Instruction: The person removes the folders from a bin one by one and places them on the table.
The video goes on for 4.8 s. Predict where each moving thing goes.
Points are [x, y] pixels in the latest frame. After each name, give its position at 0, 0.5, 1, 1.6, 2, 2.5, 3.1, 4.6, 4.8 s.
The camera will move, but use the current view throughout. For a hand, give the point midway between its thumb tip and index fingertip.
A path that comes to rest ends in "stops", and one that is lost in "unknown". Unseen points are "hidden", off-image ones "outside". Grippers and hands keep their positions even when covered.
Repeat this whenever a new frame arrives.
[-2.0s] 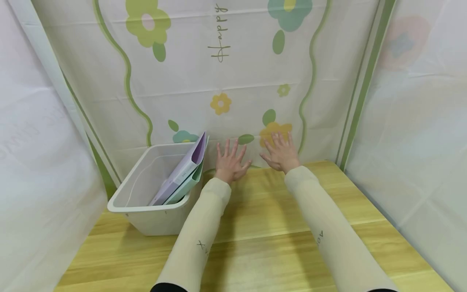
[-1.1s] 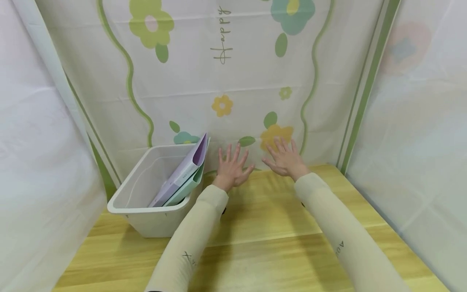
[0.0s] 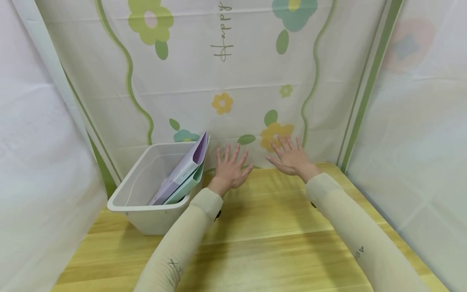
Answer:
left hand: [250, 158] [251, 158] [250, 162] [252, 165] [251, 169] [250, 173] unknown

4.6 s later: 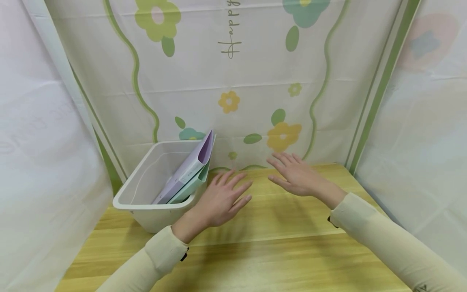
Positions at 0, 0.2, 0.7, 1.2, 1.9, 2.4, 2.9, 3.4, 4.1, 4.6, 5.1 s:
left hand: [252, 191] [249, 194] [246, 199] [239, 203] [214, 201] [187, 202] [163, 204] [152, 206] [149, 210] [147, 213] [146, 213]
right hand: [269, 169] [268, 170] [266, 173] [259, 174] [253, 169] [243, 168] [231, 164] [218, 164] [204, 160] [197, 156] [184, 155]

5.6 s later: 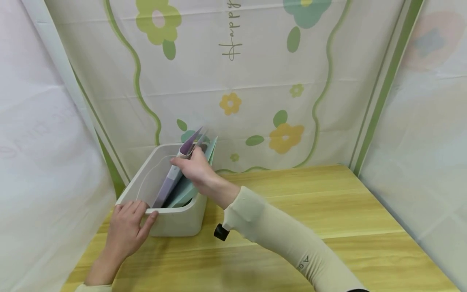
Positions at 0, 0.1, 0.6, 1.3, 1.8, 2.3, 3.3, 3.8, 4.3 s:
purple folder: [176, 168] [175, 168] [174, 168] [173, 166] [172, 166] [171, 166] [179, 157] [185, 154] [190, 151]
right hand: [173, 158] [174, 157] [178, 154] [174, 152] [172, 156] [173, 157] [192, 154] [199, 152] [206, 149]

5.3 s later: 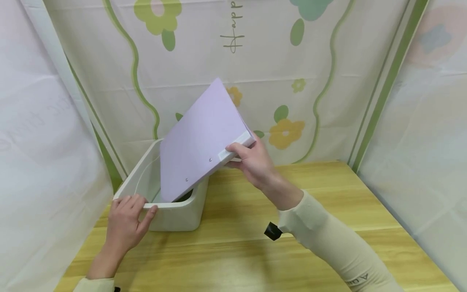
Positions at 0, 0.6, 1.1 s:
purple folder: [202, 140] [207, 138] [216, 138]
right hand: [227, 138] [236, 135] [253, 129]

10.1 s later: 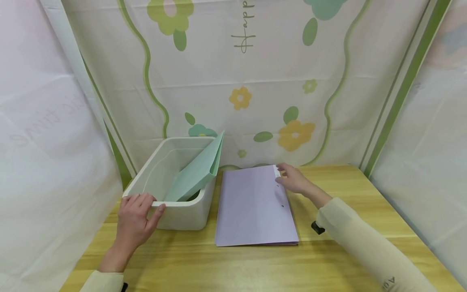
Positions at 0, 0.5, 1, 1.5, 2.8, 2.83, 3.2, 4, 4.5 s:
right hand: [277, 173] [273, 172] [263, 174] [250, 174] [213, 175] [212, 175] [204, 171] [193, 165] [186, 165]

